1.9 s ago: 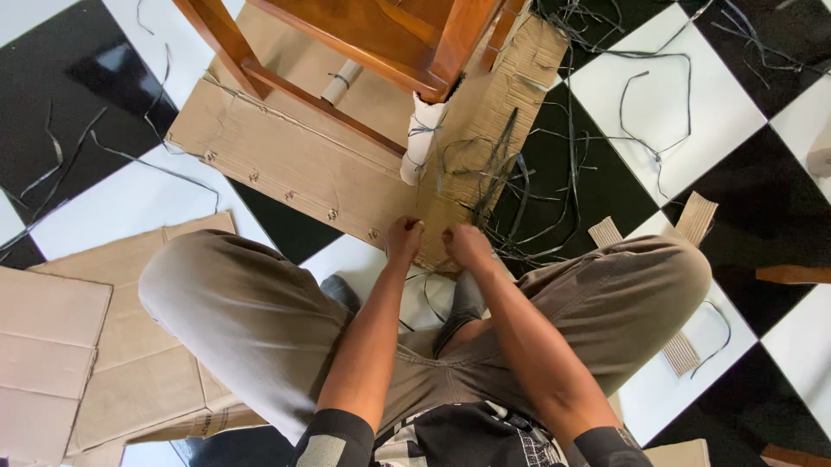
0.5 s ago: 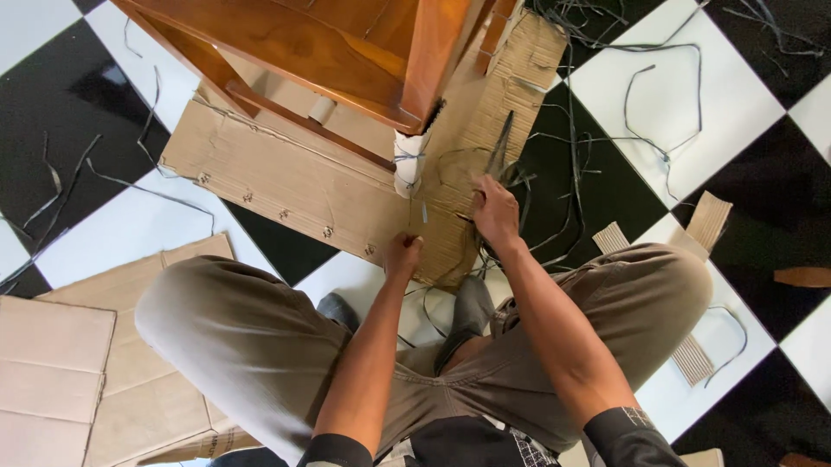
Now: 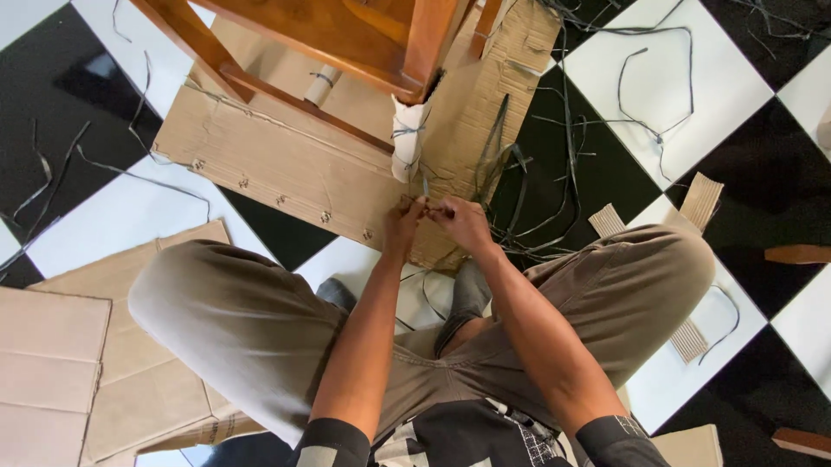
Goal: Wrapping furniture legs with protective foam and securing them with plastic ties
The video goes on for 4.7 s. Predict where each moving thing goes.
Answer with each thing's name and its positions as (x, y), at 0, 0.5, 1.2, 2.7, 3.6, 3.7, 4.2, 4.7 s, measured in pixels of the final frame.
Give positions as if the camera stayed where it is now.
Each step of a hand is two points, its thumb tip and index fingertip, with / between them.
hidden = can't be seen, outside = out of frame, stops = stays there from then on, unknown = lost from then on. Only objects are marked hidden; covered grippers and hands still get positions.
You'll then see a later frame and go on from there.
black plastic tie: (428, 210) (430, 193) (421, 192) (455, 204) (409, 191) (409, 190) (416, 193) (420, 186)
left hand: (425, 197)/(424, 203) (396, 191)/(396, 192) (386, 192)/(393, 190) (441, 225)/(432, 209) (369, 168)/(366, 166) (372, 170)/(371, 168) (409, 193)/(404, 162) (403, 172)/(405, 163)
right hand: (437, 211)/(436, 209) (467, 192)/(468, 190) (521, 176)/(537, 173) (469, 202)/(471, 205) (456, 151)/(455, 149) (445, 155)/(444, 153) stops

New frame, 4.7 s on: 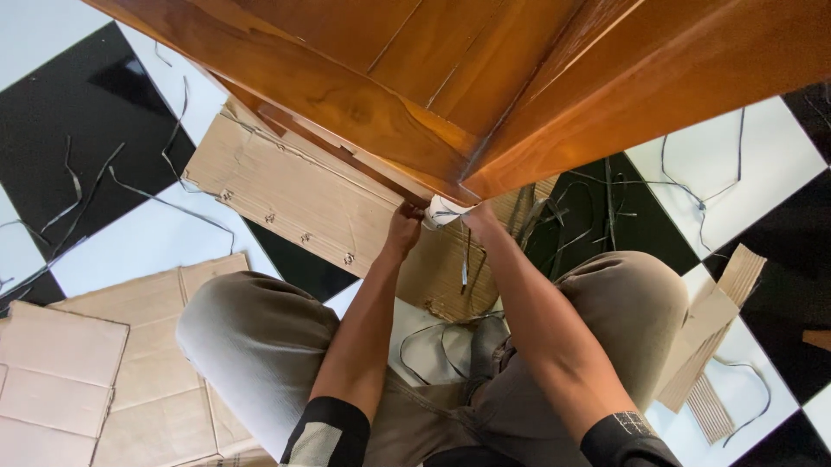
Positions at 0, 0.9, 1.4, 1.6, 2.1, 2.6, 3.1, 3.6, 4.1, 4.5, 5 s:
black plastic tie: (439, 226) (432, 193) (424, 186) (423, 194) (425, 218) stops
left hand: (423, 211)/(426, 202) (410, 218)/(406, 216) (411, 215)/(409, 211) (416, 211)/(418, 205) (425, 227)/(425, 222) (428, 240)/(427, 235) (424, 242)/(423, 237) (424, 244)/(426, 237) (421, 238)/(420, 233) stops
right hand: (463, 199)/(461, 200) (446, 205)/(446, 209) (439, 202)/(447, 211) (434, 207)/(456, 214) (438, 244)/(442, 247) (420, 269)/(440, 255) (430, 238)/(440, 243) (427, 226)/(424, 221) (432, 232)/(427, 230) (433, 230)/(420, 225) (438, 240)/(443, 236)

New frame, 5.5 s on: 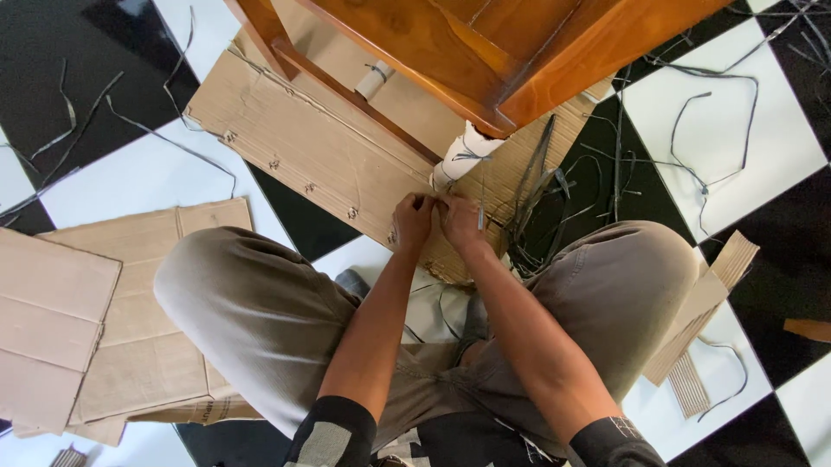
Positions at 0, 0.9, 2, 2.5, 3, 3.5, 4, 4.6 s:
left hand: (431, 195)/(427, 200) (439, 204)/(439, 199) (426, 207)/(425, 205) (415, 198)/(412, 192) (427, 210)/(432, 200) (431, 202)/(433, 203) (436, 216)/(437, 213) (436, 218)/(437, 214)
right hand: (441, 206)/(437, 199) (442, 201)/(444, 203) (456, 204)/(455, 199) (468, 198)/(474, 196) (464, 191)/(474, 181) (462, 182)/(470, 185) (445, 215)/(449, 218) (450, 209)/(458, 208)

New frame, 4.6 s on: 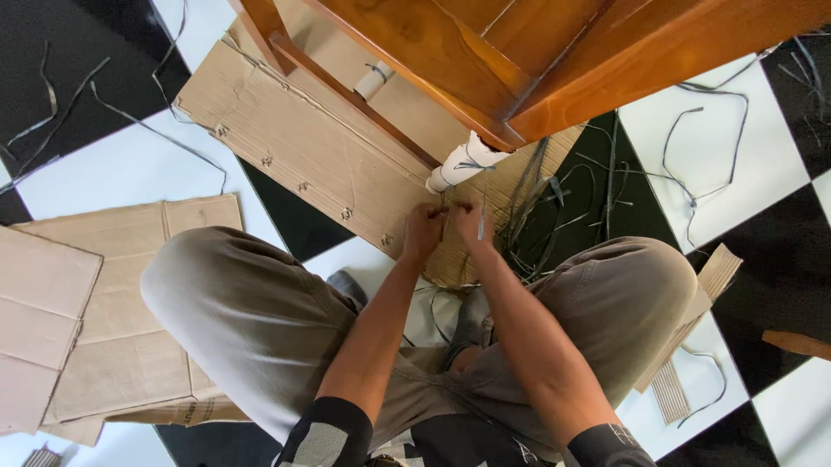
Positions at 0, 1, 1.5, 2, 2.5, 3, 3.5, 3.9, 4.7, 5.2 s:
left hand: (442, 215)/(443, 210) (432, 209)/(435, 204) (439, 198)/(433, 194) (434, 199)/(431, 198) (437, 199)/(436, 202) (433, 204)/(433, 199) (433, 202)/(436, 197) (426, 196)/(428, 193) (410, 197)/(410, 193) (370, 100)/(373, 112)
right hand: (456, 206)/(464, 205) (446, 202)/(443, 194) (456, 189)/(454, 197) (443, 195)/(446, 194) (448, 204)/(448, 195) (445, 205)/(441, 206) (441, 205)/(448, 191) (453, 205)/(453, 201) (461, 218)/(465, 225) (513, 154)/(512, 142)

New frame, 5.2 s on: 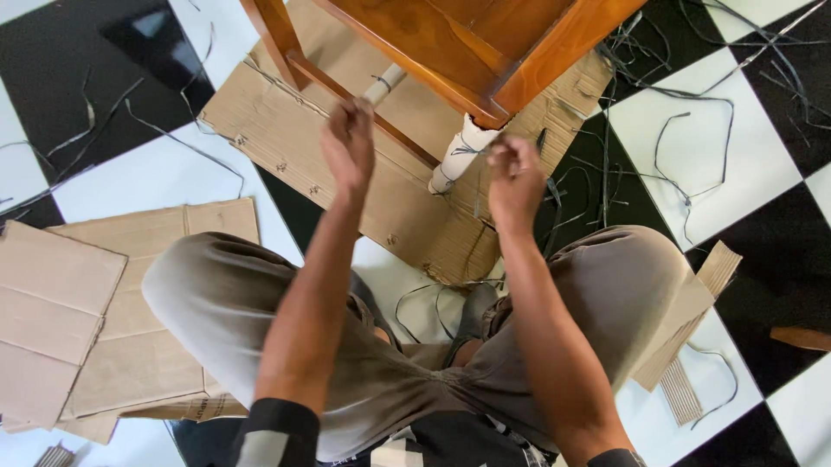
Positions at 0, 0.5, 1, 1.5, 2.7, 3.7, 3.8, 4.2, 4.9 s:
wooden chair: (454, 42) (454, 42) (446, 18) (422, 2) (427, 22) (461, 46) stops
large stapled cardboard sheet: (393, 158) (393, 158) (393, 158) (403, 147) (423, 177) (401, 155) stops
left hand: (365, 105)/(368, 116) (260, 2)/outside outside outside (358, 32)/(366, 41) (455, 188)/(445, 161) (445, 208)/(439, 182) (390, 245)/(386, 225) (322, 284)/(312, 271)
right hand: (499, 150)/(498, 140) (495, 131)/(537, 88) (483, 130)/(544, 82) (487, 104)/(557, 47) (581, 117)/(585, 76) (537, 160)/(552, 153) (514, 166)/(530, 169) (415, 203)/(434, 190) (352, 262)/(353, 249)

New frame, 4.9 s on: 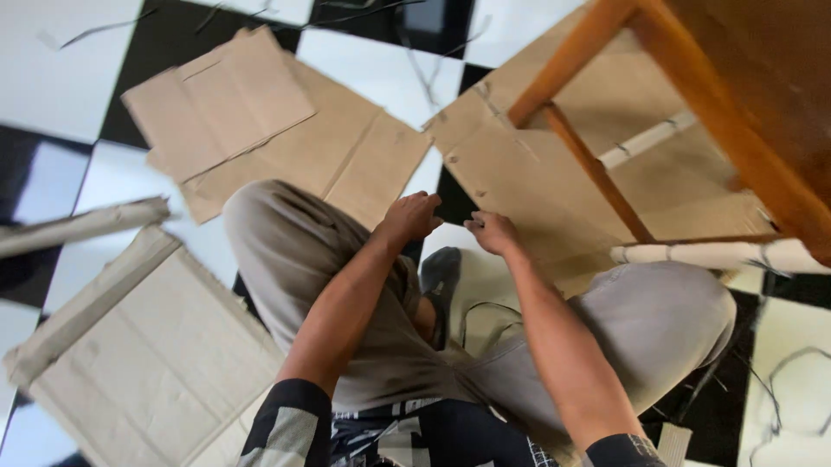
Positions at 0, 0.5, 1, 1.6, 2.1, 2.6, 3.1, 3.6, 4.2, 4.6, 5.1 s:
narrow folded cardboard strip: hidden hidden (281, 302) (300, 275) (311, 267) (364, 200) (525, 165) (573, 213) (578, 204) (601, 209) (588, 186)
left hand: (436, 222)/(435, 207) (393, 199)/(393, 181) (222, 260)/(228, 253) (333, 261)/(314, 266) (332, 277)/(325, 277) (387, 237)/(377, 225) (485, 199)/(484, 170) (518, 203)/(526, 182) (515, 168)/(530, 155) (544, 164)/(563, 153) (543, 168)/(574, 146)
right hand: (468, 225)/(472, 217) (423, 226)/(428, 214) (421, 234)/(425, 217) (413, 245)/(412, 227) (499, 231)/(492, 212) (538, 283)/(531, 258) (517, 245)/(518, 217) (535, 223)/(541, 217) (574, 264)/(589, 241) (598, 250)/(609, 225) (610, 230)/(628, 204)

